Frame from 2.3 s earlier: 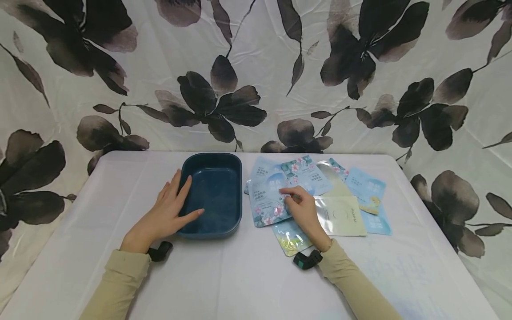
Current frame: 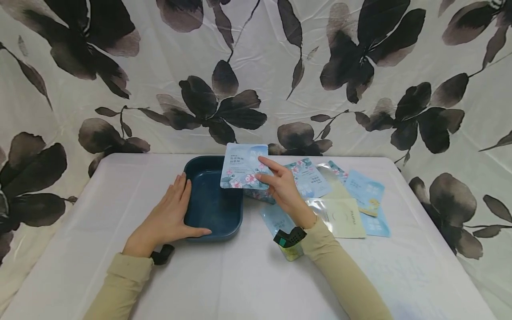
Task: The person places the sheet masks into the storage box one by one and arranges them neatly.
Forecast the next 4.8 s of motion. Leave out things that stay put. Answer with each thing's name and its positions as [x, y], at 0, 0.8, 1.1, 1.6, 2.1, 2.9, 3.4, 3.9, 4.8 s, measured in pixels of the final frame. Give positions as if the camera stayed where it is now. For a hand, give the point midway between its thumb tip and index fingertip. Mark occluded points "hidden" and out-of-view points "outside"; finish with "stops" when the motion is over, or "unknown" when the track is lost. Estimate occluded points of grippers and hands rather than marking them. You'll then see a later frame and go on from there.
blue sheet mask packet with pink flowers: [245, 166] [216, 184] [213, 189] [208, 199] stops
right hand: [251, 167] [220, 178] [216, 185] [209, 191] [202, 192] [228, 166] [266, 159] [288, 168] [278, 213]

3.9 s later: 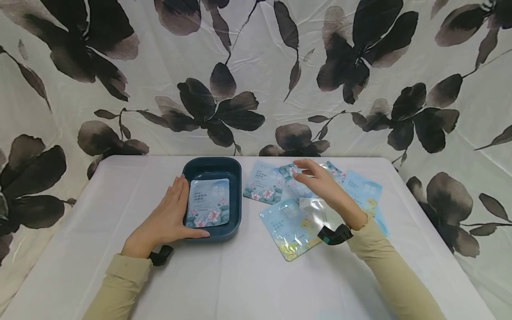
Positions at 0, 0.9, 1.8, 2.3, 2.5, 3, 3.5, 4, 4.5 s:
blue and yellow sheet mask packet: [289, 228] [289, 228] [286, 228] [285, 227] [284, 225] [281, 209] [270, 188] [251, 176] [225, 181]
right hand: [285, 168] [277, 213] [276, 213] [274, 218] [273, 218] [268, 199] [262, 178] [246, 168] [223, 171]

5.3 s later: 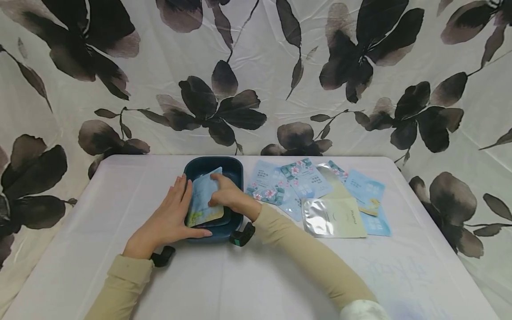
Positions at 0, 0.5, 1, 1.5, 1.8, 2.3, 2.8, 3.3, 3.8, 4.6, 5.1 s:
right hand: [203, 188] [207, 182] [206, 178] [222, 159] [252, 146] [295, 136] [315, 144] [304, 166] [299, 174] [300, 174] [303, 172]

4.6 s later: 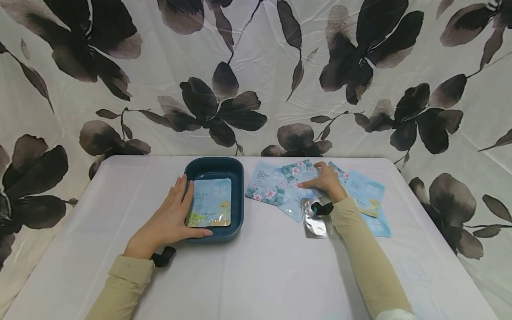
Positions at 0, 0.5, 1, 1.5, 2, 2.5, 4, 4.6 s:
blue sheet mask packet with pink flowers: [306, 180] [307, 180] [308, 179] [309, 178] [306, 172] [296, 168] [241, 160] [222, 173]
right hand: [300, 175] [303, 172] [302, 173] [304, 172] [302, 166] [291, 164] [239, 158] [222, 173]

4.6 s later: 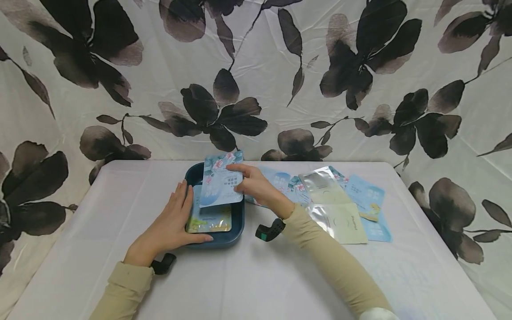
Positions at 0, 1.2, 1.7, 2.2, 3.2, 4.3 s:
blue sheet mask packet with pink flowers: [222, 179] [209, 206] stops
right hand: [223, 178] [211, 194] [213, 187] [236, 166] [277, 166] [268, 177]

